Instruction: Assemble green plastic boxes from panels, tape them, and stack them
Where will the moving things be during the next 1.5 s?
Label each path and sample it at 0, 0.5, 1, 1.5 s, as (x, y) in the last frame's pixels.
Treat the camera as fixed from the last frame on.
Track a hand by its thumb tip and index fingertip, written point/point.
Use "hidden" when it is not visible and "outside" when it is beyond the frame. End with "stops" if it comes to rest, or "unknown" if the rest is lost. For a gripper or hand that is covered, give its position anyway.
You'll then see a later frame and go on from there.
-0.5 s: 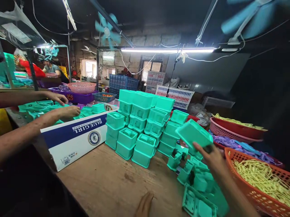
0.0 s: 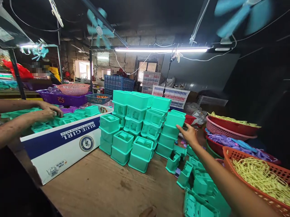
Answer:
green notched box half: (199, 206) (199, 206) (198, 216) outside
right hand: (176, 123)/(179, 124) (182, 138)/(184, 134) outside outside

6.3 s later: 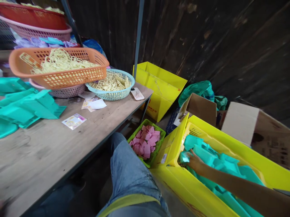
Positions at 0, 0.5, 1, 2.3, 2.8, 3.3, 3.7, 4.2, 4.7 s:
green box half panel: hidden hidden (128, 115) (51, 119) (28, 152) (19, 157) (31, 157) (34, 152) (44, 159)
green box half panel: hidden hidden (140, 125) (71, 115) stops
small white glue bottle: hidden hidden (146, 92) (55, 89) (72, 153) hidden hidden hidden hidden

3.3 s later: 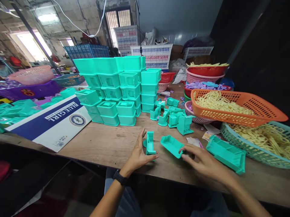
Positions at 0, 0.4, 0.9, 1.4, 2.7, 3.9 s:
green notched box half: (150, 143) (157, 151) (158, 154) (155, 155) (158, 158) (157, 160)
green box half panel: (173, 146) (173, 150) (174, 148) (176, 156) (168, 161) (166, 164)
left hand: (157, 156)/(144, 128) (166, 169)/(154, 134) (168, 175)/(153, 137) (163, 176)/(153, 139) (167, 182)/(157, 144) (169, 188)/(158, 145)
right hand: (181, 154)/(178, 155) (179, 139)/(176, 140) (164, 151)/(184, 136) (173, 169)/(184, 139) (165, 186)/(173, 143) (162, 186)/(171, 146)

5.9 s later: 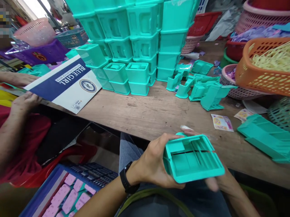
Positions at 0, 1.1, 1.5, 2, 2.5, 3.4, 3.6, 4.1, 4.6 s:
green notched box half: (189, 146) (180, 136) (179, 135) (181, 135) stops
green box half panel: (197, 166) (184, 150) (184, 149) (186, 149) stops
small white glue bottle: (186, 128) (176, 128) hidden hidden hidden hidden hidden (176, 124) (178, 127)
left hand: (188, 185)/(182, 139) (181, 161)/(176, 134) (180, 158)/(175, 134) (184, 161)/(177, 132) (182, 159)/(177, 132) (182, 158)/(176, 132) stops
right hand: (210, 174)/(186, 132) (206, 129)/(185, 130) (188, 135)/(190, 132) unknown

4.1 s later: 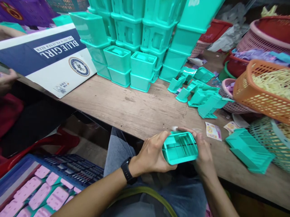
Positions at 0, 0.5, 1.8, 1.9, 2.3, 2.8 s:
green notched box half: (179, 140) (179, 141) (192, 141) (192, 141) (199, 141) (191, 137)
green box half panel: (182, 155) (182, 155) (191, 157) (191, 156) (196, 155) (191, 153)
small white glue bottle: (176, 128) (176, 131) (186, 129) (186, 129) (201, 132) (220, 136)
left hand: (177, 163)/(175, 137) (177, 161)/(175, 139) (186, 162)/(186, 142) (188, 163)/(185, 143) (192, 165)/(198, 131) (176, 159)/(182, 129)
right hand: (199, 133)/(180, 129) (200, 135)/(183, 134) (212, 145)/(188, 127) (211, 143)/(188, 128) (223, 142)/(199, 126) (245, 147)/(224, 129)

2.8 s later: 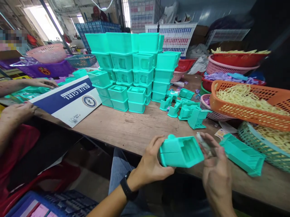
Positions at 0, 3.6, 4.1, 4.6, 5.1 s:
green notched box half: (179, 145) (142, 75) (135, 36) (137, 39) (136, 40)
green box half panel: (182, 159) (140, 63) (134, 24) (137, 28) (136, 29)
right hand: (218, 146)/(203, 135) (155, 83)/(166, 84) (143, 40)/(152, 41) (147, 48)/(153, 38) (148, 49)/(152, 37)

